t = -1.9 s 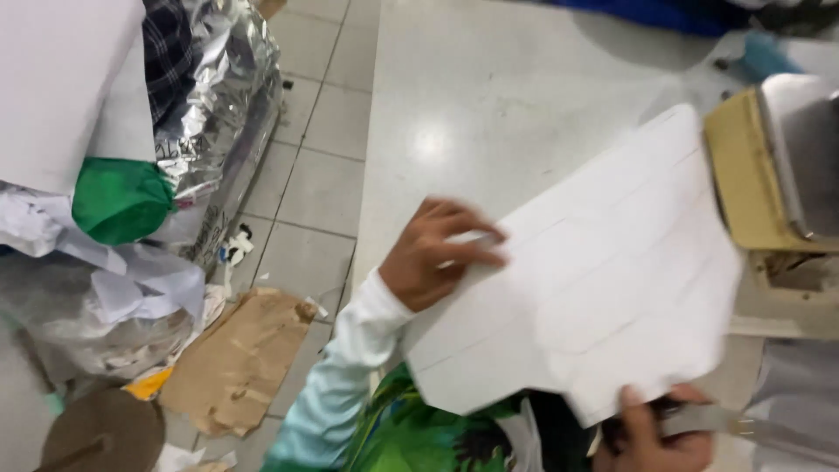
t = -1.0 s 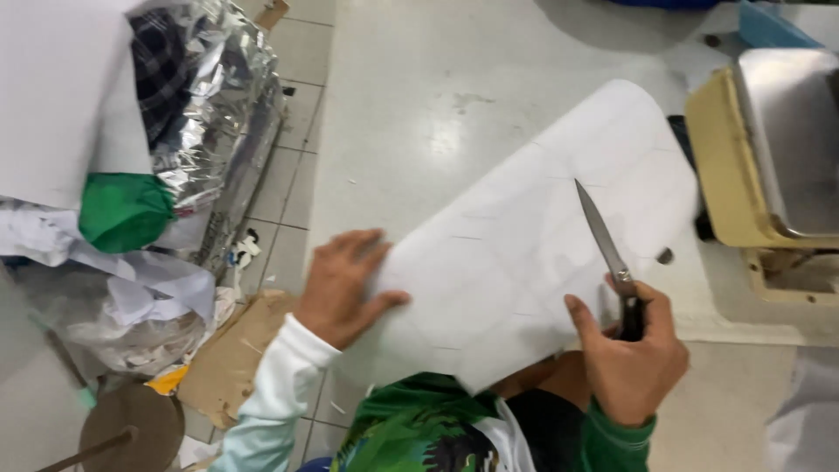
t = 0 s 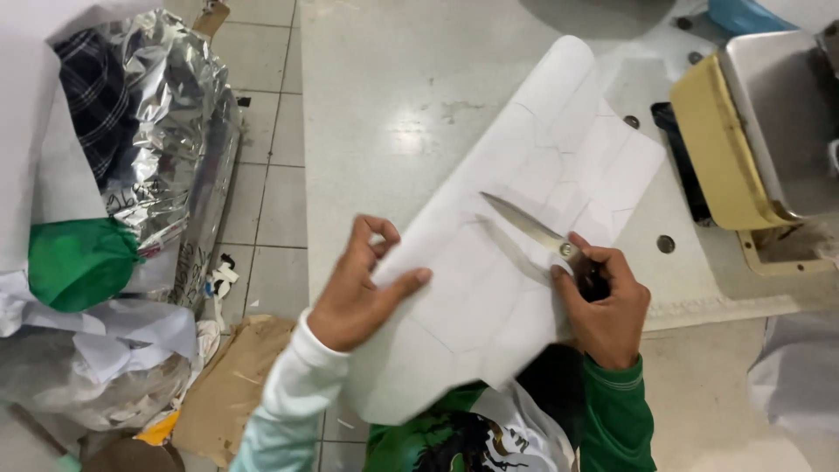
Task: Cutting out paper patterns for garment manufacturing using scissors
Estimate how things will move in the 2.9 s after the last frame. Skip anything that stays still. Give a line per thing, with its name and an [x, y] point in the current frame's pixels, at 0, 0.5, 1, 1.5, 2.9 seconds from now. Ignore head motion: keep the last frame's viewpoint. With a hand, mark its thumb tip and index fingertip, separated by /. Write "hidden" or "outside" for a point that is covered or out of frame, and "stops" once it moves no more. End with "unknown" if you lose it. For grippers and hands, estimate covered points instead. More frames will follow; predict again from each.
white paper pattern sheet: [505, 236] [461, 211] [467, 214] [464, 214] [444, 176]
black-handled scissors: [564, 249] [544, 300] [631, 339] [668, 337] [624, 317]
left hand: [426, 271]/[393, 239] [386, 207]/[346, 155] [471, 239]/[472, 176] [492, 259]/[477, 166] [522, 253]/[549, 213]
right hand: [560, 267]/[581, 257] [549, 315]/[569, 306] [627, 362]/[615, 340] [688, 420]/[674, 345] [614, 382]/[635, 334]

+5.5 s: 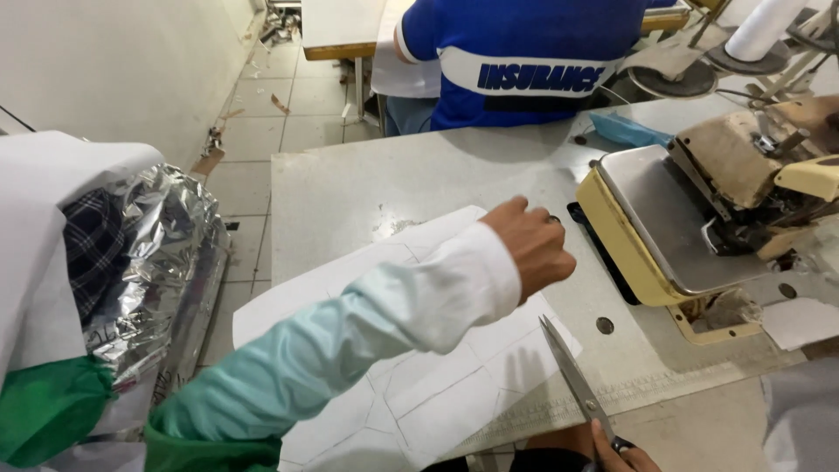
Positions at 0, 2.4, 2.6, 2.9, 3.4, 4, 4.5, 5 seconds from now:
white paper pattern sheet: [400, 347] [432, 324] [429, 331] [439, 322] [439, 315] [445, 314] [442, 311] [446, 306]
black-handled scissors: hidden hidden outside [606, 464] outside [601, 445] [594, 427] [591, 413]
left hand: [528, 276]/[528, 267] [538, 373]/[551, 336] [541, 379]/[547, 341] [551, 386]/[567, 333] [555, 394]/[565, 325] [563, 365]/[566, 326] [559, 355]/[564, 326] [559, 354]/[563, 325]

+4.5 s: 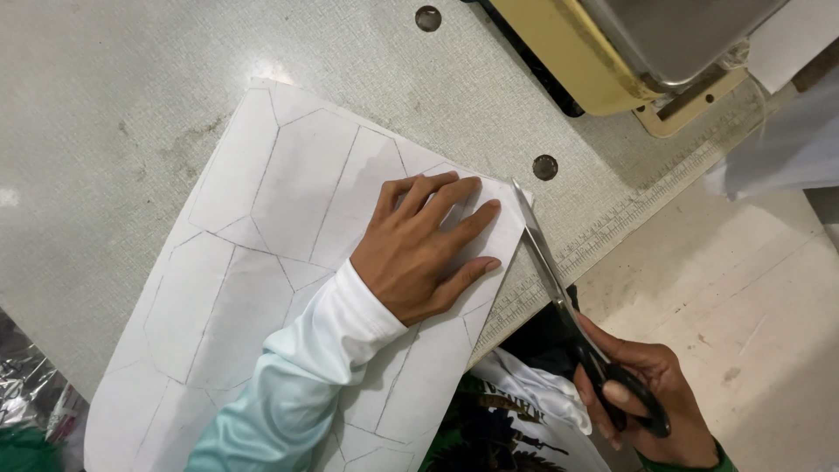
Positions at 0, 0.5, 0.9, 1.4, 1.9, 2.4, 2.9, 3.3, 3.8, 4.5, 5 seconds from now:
black-handled scissors: [561, 304] [554, 289] [554, 283] [557, 287] [552, 284] [554, 272] [550, 277] [551, 278] [553, 279] [552, 283] [553, 286]
left hand: [497, 262]/[493, 208] [497, 262]/[492, 208] [497, 261]/[491, 208] [511, 280]/[492, 201] stops
right hand: [609, 379]/[574, 315] [611, 359]/[572, 299] [619, 352]/[571, 294] [620, 354]/[566, 300] [612, 356]/[569, 298] [614, 341]/[567, 286] [584, 356]/[568, 291] [585, 359]/[570, 291] [583, 367]/[574, 292] stops

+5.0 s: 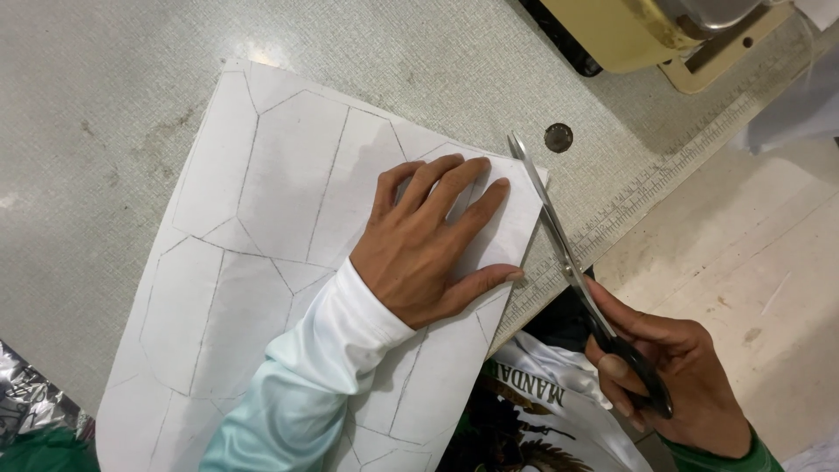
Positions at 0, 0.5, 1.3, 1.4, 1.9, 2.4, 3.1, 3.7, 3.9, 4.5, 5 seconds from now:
white paper pattern sheet: [302, 291] [304, 327] [195, 353] [193, 348] [189, 343] [192, 339] [193, 337] [199, 339] stops
black-handled scissors: [570, 270] [617, 266] [607, 364] [600, 368] [592, 335] [587, 343] [564, 322] [567, 341] [567, 336] [565, 342] [560, 338]
left hand: [524, 276]/[500, 188] [494, 221]/[434, 182] [429, 367]/[428, 265] [428, 371]/[434, 272] [425, 374]/[426, 274] [421, 367]/[428, 281] [426, 389]/[428, 280] [468, 378]/[428, 282] [461, 374]/[430, 283] [456, 366]/[426, 284] [455, 373]/[434, 290]
right hand: [604, 363]/[594, 281] [641, 360]/[638, 276] [659, 448]/[614, 366] [665, 452]/[608, 367] [642, 419]/[612, 340] [663, 429]/[619, 352] [657, 397]/[601, 332] [636, 418]/[592, 339] [634, 421]/[592, 339] [635, 430]/[591, 344] [631, 430]/[584, 341]

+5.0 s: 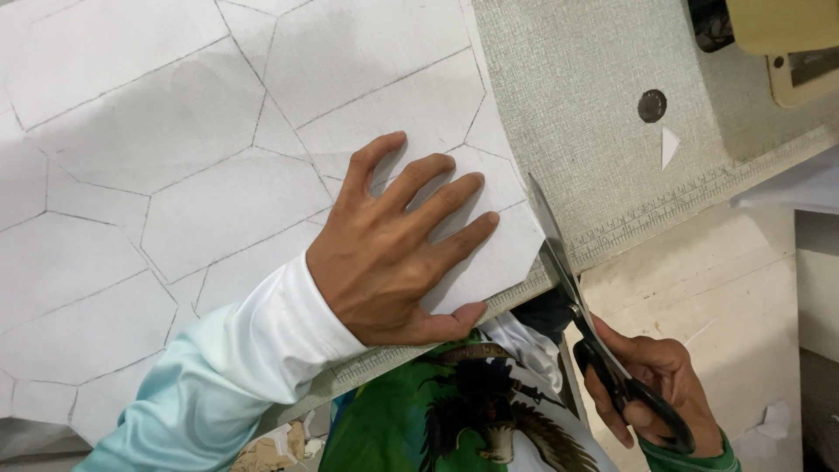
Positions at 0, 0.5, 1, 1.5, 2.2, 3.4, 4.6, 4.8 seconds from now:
white paper pattern sheet: [206, 193] [208, 191] [211, 190] [217, 186] stops
right hand: [630, 406]/[596, 317] [621, 403]/[598, 318] [614, 403]/[596, 320] [653, 384]/[595, 325] [602, 408]/[594, 324] [610, 408]/[588, 325] [593, 400]/[585, 321] [593, 404]/[588, 315]

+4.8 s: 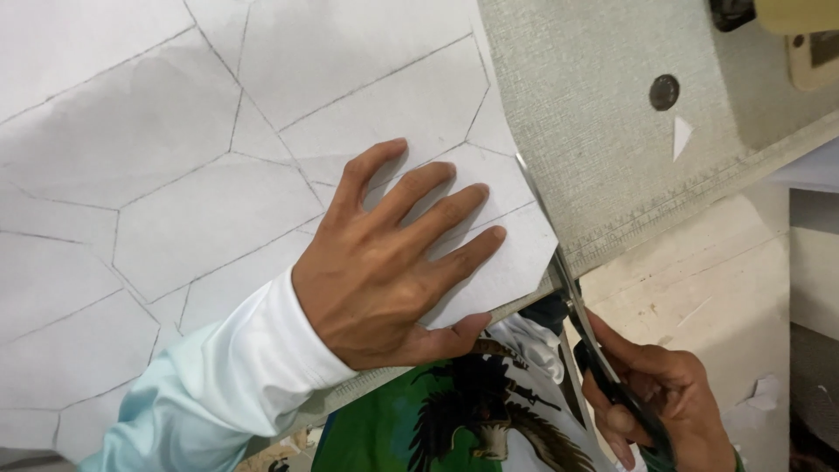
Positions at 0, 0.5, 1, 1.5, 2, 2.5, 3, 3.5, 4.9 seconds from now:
white paper pattern sheet: [184, 203] [178, 212] [168, 248] [213, 239] [227, 209] [226, 203] [228, 219] [229, 226] [236, 237]
black-handled scissors: [574, 304] [572, 302] [706, 310] [666, 313] [572, 326] [609, 350] [610, 333] [559, 334] [556, 329]
left hand: [494, 320]/[491, 233] [491, 325]/[494, 239] [423, 242]/[418, 214] [337, 262]/[306, 198] [350, 247]/[326, 162] [368, 282]/[335, 170] [386, 298]/[338, 205] [393, 299]/[333, 204] [386, 310]/[334, 194]
right hand: [600, 411]/[592, 317] [604, 408]/[592, 316] [714, 413]/[712, 311] [693, 435]/[646, 301] [591, 392]/[564, 341] [658, 439]/[628, 362] [688, 415]/[630, 336] [635, 426]/[584, 344] [661, 395]/[585, 336]

